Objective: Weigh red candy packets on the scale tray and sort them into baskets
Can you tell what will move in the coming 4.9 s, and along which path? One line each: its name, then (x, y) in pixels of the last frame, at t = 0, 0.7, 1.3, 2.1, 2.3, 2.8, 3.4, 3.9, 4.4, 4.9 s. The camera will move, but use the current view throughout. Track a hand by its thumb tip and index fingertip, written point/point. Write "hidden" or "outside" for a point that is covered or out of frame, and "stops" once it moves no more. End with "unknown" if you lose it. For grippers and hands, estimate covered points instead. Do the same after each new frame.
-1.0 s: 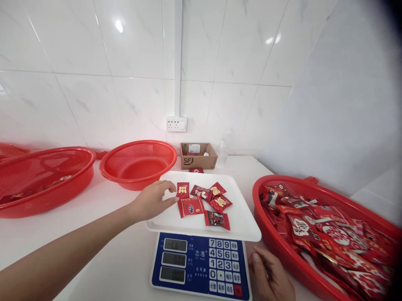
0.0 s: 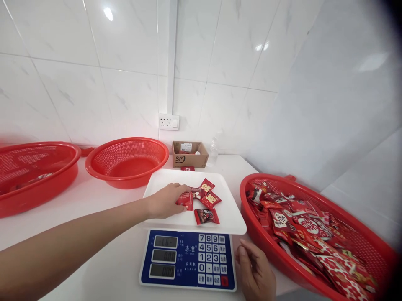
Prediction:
red candy packet with oval logo: (185, 200) (184, 182) (136, 157) hidden hidden hidden hidden hidden hidden hidden
maroon candy packet with white lettering: (197, 193) (197, 193) (197, 193) (190, 192) (184, 187) (174, 184) hidden hidden hidden hidden
red and black candy packet: (207, 217) (207, 217) (207, 217) (207, 217) (207, 217) (207, 217) (204, 213) (188, 202) (190, 202) (183, 208)
red candy packet with gold emblem: (179, 192) (181, 204) (204, 196) (167, 205) (167, 205) (167, 205) (167, 205) (173, 211) (170, 201) (169, 201)
red candy packet with gold emblem: (210, 200) (210, 200) (210, 200) (210, 200) (210, 200) (210, 200) (210, 200) (209, 195) (201, 206) (191, 212)
left hand: (185, 207)/(191, 193) (189, 186)/(186, 173) (139, 157)/(136, 146) (172, 196)/(179, 182) (174, 192)/(177, 178) (169, 185)/(171, 190) (142, 163)/(138, 151) (175, 217)/(186, 213) (163, 202)/(170, 215) (166, 200)/(173, 209)
right hand: (240, 250)/(239, 242) (187, 195)/(188, 180) (209, 186)/(204, 179) (193, 196)/(185, 187) (185, 192)/(178, 180) (173, 186)/(179, 192) (203, 216)/(198, 202) (199, 194)/(194, 185) (206, 208)/(195, 200) (189, 214)/(180, 201)

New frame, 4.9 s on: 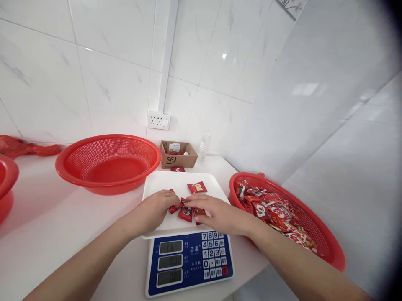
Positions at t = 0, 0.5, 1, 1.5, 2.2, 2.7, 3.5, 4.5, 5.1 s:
red and black candy packet: (187, 212) (183, 214) (180, 215) (179, 212) (180, 216) (179, 217) hidden hidden hidden
red candy packet with gold emblem: (174, 206) (170, 194) (171, 203) (171, 205) (171, 197) (173, 193) (171, 198) (171, 186) (121, 178)
red candy packet with gold emblem: (197, 187) (192, 192) (188, 195) (187, 196) (187, 196) (187, 196) (187, 196) (192, 195) (192, 192)
red candy packet with gold emblem: (199, 215) (200, 211) (198, 212) (200, 203) (204, 202) (204, 196) (204, 206) (201, 211) (201, 211)
left hand: (170, 205)/(178, 214) (189, 229)/(192, 220) (180, 218)/(178, 214) (177, 215)/(183, 202) (181, 224)/(185, 210) (173, 222)/(186, 215) (141, 167)/(139, 160) (166, 177)/(165, 184) (161, 172)/(160, 164)
right hand: (196, 217)/(184, 205) (200, 194)/(190, 187) (197, 218)/(186, 196) (204, 210)/(191, 194) (204, 204)/(193, 189) (204, 199)/(196, 183) (205, 204)/(198, 189) (191, 195)/(187, 192) (192, 191)/(192, 189)

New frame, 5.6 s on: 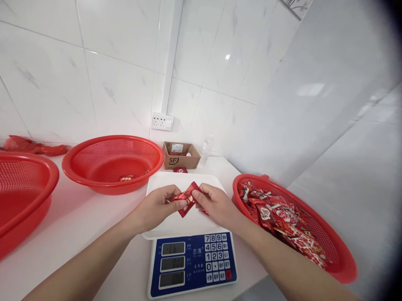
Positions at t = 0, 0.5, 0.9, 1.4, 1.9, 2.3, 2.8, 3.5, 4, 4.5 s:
red candy packet with gold emblem: (187, 199) (185, 195) (190, 200) (155, 178) (132, 164) stops
red candy packet with gold emblem: (203, 210) (206, 210) (208, 211) (210, 211) (198, 210) (152, 161) (113, 163) stops
large red and yellow snack packet: hidden hidden hidden hidden hidden hidden hidden (263, 211) (261, 220) hidden
left hand: (188, 200)/(183, 206) (189, 201)/(188, 203) (186, 192)/(188, 198) unknown
right hand: (192, 190)/(200, 202) (192, 196)/(188, 195) (201, 198)/(189, 199) (208, 205)/(203, 192) (199, 213)/(194, 197) (223, 208)/(219, 192) (261, 225)/(252, 204) (264, 216)/(261, 214) (263, 225)/(251, 214) unknown

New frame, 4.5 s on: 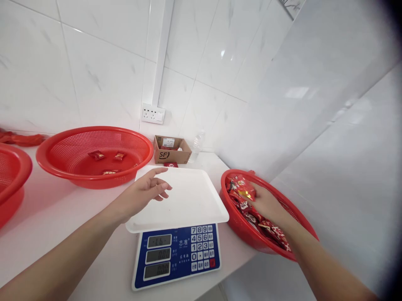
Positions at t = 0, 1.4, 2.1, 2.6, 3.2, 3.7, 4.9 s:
large red and yellow snack packet: hidden (175, 192) (167, 186) (171, 196) (176, 194) (166, 191) (167, 190)
left hand: (168, 182)/(167, 170) (179, 200)/(182, 195) (167, 176)/(166, 168) (177, 191)/(171, 197) (176, 189)/(174, 176) (180, 220)/(180, 208) (175, 211)/(179, 203)

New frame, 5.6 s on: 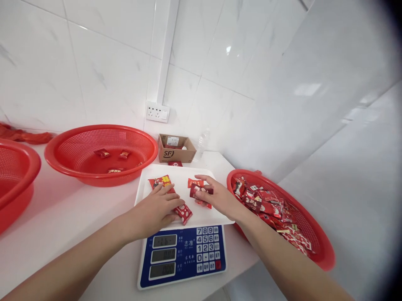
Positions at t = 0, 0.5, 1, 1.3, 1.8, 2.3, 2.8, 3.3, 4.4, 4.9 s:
large red and yellow snack packet: (161, 182) (161, 182) (161, 182) (161, 182) (161, 182) (161, 182) (161, 182) (161, 182) (167, 188) (165, 184)
red polka-dot candy packet: (183, 212) (184, 203) (175, 210) stops
maroon candy packet with white lettering: (200, 193) (198, 199) (189, 202) (188, 203) (193, 204) (195, 204) stops
small orange-red candy packet: (203, 203) (207, 205) (205, 199) (207, 195) (206, 198) stops
small orange-red candy packet: hidden hidden hidden hidden hidden hidden hidden (250, 208) (180, 190) (180, 190)
left hand: (178, 216)/(185, 206) (179, 202)/(182, 203) (178, 204)/(184, 204) (183, 211)/(181, 202) (185, 220)/(184, 203) (179, 205)/(182, 193) (180, 197)/(181, 187) (178, 196)/(180, 187) (173, 198)/(177, 189) (170, 206)/(177, 194)
right hand: (196, 191)/(194, 177) (198, 194)/(195, 181) (208, 202)/(199, 192) (203, 197)/(197, 189) (198, 216)/(191, 197) (231, 200)/(223, 192) (245, 209)/(237, 210) (256, 214)/(248, 216) (194, 188)/(190, 177) (202, 210)/(194, 196)

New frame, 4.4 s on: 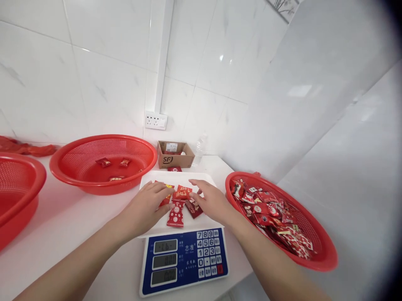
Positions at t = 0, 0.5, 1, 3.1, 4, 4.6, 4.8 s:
round red plastic basket: (104, 163) (104, 163) (104, 163) hidden (129, 166) stops
large red and yellow snack packet: (165, 192) (163, 189) (178, 192) (225, 179) (187, 166) (153, 174) (153, 174)
red polka-dot candy packet: (177, 213) (177, 213) (177, 213) (177, 213) (177, 213) (186, 201) (176, 188)
left hand: (172, 203)/(176, 194) (169, 211)/(176, 199) (172, 199)/(174, 188) unknown
right hand: (193, 193)/(189, 182) (201, 213)/(193, 200) (198, 197)/(189, 189) (251, 168)/(246, 161) (226, 171)/(219, 163) stops

